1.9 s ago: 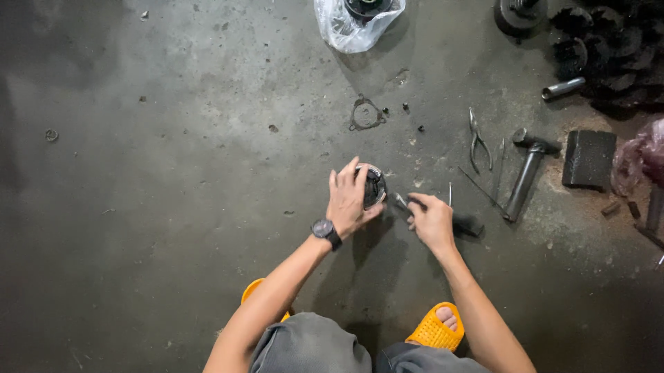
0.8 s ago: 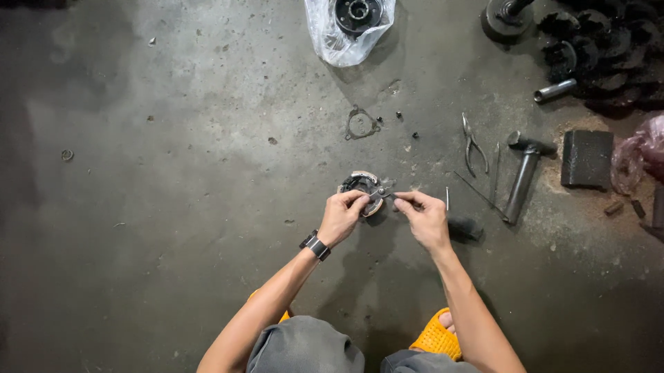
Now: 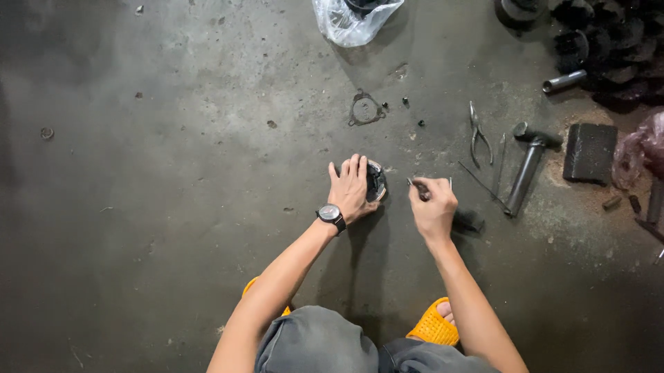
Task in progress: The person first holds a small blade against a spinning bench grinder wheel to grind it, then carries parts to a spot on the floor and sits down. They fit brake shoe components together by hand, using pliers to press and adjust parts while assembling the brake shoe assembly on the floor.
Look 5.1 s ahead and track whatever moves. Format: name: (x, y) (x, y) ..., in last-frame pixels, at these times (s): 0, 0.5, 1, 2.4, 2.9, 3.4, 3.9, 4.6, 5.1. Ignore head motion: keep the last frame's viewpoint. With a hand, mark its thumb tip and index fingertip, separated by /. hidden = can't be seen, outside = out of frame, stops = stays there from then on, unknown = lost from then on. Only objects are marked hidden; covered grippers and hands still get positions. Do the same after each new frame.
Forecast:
round brake shoe assembly: (371, 182) (370, 181) (369, 180) (363, 176) (363, 176) stops
slip-joint pliers: (419, 188) (398, 193) (395, 192) (394, 179) (389, 184) (424, 154) hidden hidden hidden
left hand: (377, 206)/(362, 157) (378, 206)/(361, 157) (375, 205)/(364, 157) (368, 204)/(355, 154) (368, 198)/(349, 155) (362, 201)/(343, 156) (357, 202)/(341, 159) stops
right hand: (414, 186)/(416, 180) (392, 179)/(389, 177) (393, 182)/(387, 176) (391, 169)/(386, 166) (387, 171)/(383, 172) (415, 153)/(428, 152) (373, 101)/(374, 100) (356, 103)/(360, 87) (355, 105)/(358, 88)

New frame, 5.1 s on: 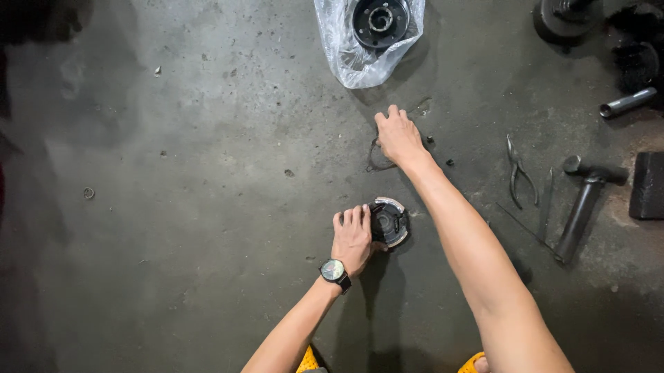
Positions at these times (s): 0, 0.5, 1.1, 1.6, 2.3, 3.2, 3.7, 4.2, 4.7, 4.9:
slip-joint pliers: hidden hidden (471, 214) (471, 214) (471, 214) (471, 214) (471, 214) (464, 206) (435, 223) (458, 194)
three-lobed metal ring plate: (381, 154) (388, 149) (387, 147) (390, 151) (402, 231) (390, 225) (388, 227) stops
left hand: (386, 249)/(365, 204) (379, 217)/(369, 185) (368, 189)/(371, 161) (364, 190)/(373, 163) (359, 231)/(360, 218) (373, 221)/(359, 218) (369, 219)/(358, 217) (379, 159)/(377, 147) (386, 163)/(386, 158) (375, 180)/(375, 174)
right hand: (380, 142)/(382, 123) (415, 140)/(415, 136) (403, 153)/(411, 148) (404, 149)/(411, 148) (430, 227)/(432, 220) (409, 217)/(416, 217) (411, 227)/(424, 219) (472, 220)/(479, 205) (431, 227)/(427, 225) (436, 208)/(427, 208)

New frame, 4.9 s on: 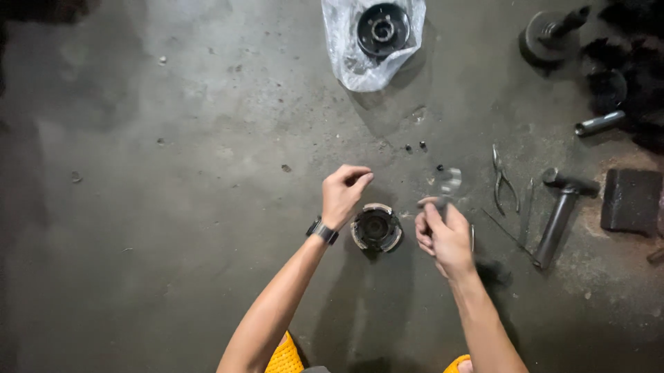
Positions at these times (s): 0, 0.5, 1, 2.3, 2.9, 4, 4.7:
round brake shoe assembly: (376, 228) (376, 228) (376, 228) (376, 228) (389, 228) (387, 216) (386, 215)
slip-joint pliers: (446, 195) (376, 215) (375, 219) (409, 252) (396, 259) (402, 249) (399, 249)
three-lobed metal ring plate: (376, 227) (376, 227) (376, 227) (376, 227) (388, 228) (387, 217) (386, 216)
left hand: (369, 178)/(369, 173) (357, 201)/(358, 197) (362, 207)/(363, 203) (342, 227)/(345, 212) (378, 255)/(394, 201) (338, 215)/(332, 213) (377, 228)/(379, 222)
right hand: (426, 206)/(417, 207) (377, 221)/(381, 231) (376, 227)/(384, 240) (406, 266)/(406, 273) (392, 270)/(399, 280) (396, 252)/(404, 266) (394, 252)/(401, 261)

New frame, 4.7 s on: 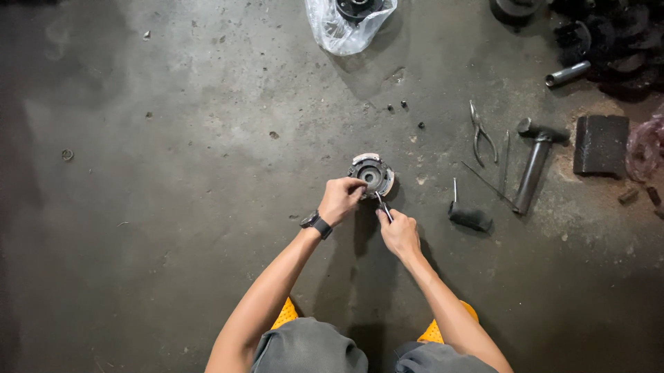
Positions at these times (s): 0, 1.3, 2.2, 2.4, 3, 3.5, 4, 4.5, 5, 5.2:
slip-joint pliers: (385, 208) (384, 208) (394, 210) (391, 208) (389, 204) (395, 209) (392, 199) (381, 193) (401, 175) (409, 169)
left hand: (361, 187)/(363, 182) (366, 201)/(367, 190) (361, 201)/(367, 192) (359, 201)/(367, 192) (358, 204)/(368, 193) (358, 205)/(368, 192) (357, 207)/(363, 196) (353, 199)/(355, 190) (358, 117)/(357, 114) (364, 116)/(362, 110)
right hand: (380, 210)/(387, 220) (380, 210)/(387, 220) (389, 200)/(391, 211) (386, 198)/(390, 210) (392, 199)/(397, 205) (386, 199)/(396, 205) (390, 196)/(394, 195) (384, 200)/(391, 205) (415, 168)/(416, 173) (419, 171)/(418, 174)

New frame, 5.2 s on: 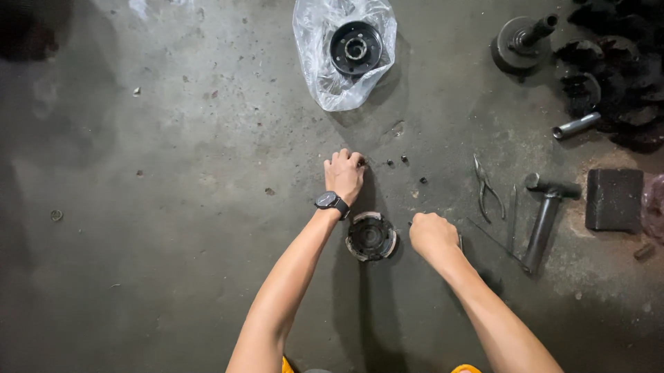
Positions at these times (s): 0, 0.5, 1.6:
slip-joint pliers: (411, 223) hidden (367, 240)
left hand: (363, 168)/(360, 161) (361, 169)/(358, 163) (354, 230)/(351, 227)
right hand: (421, 226)/(421, 228) (416, 225)/(415, 227) (370, 250)/(375, 258)

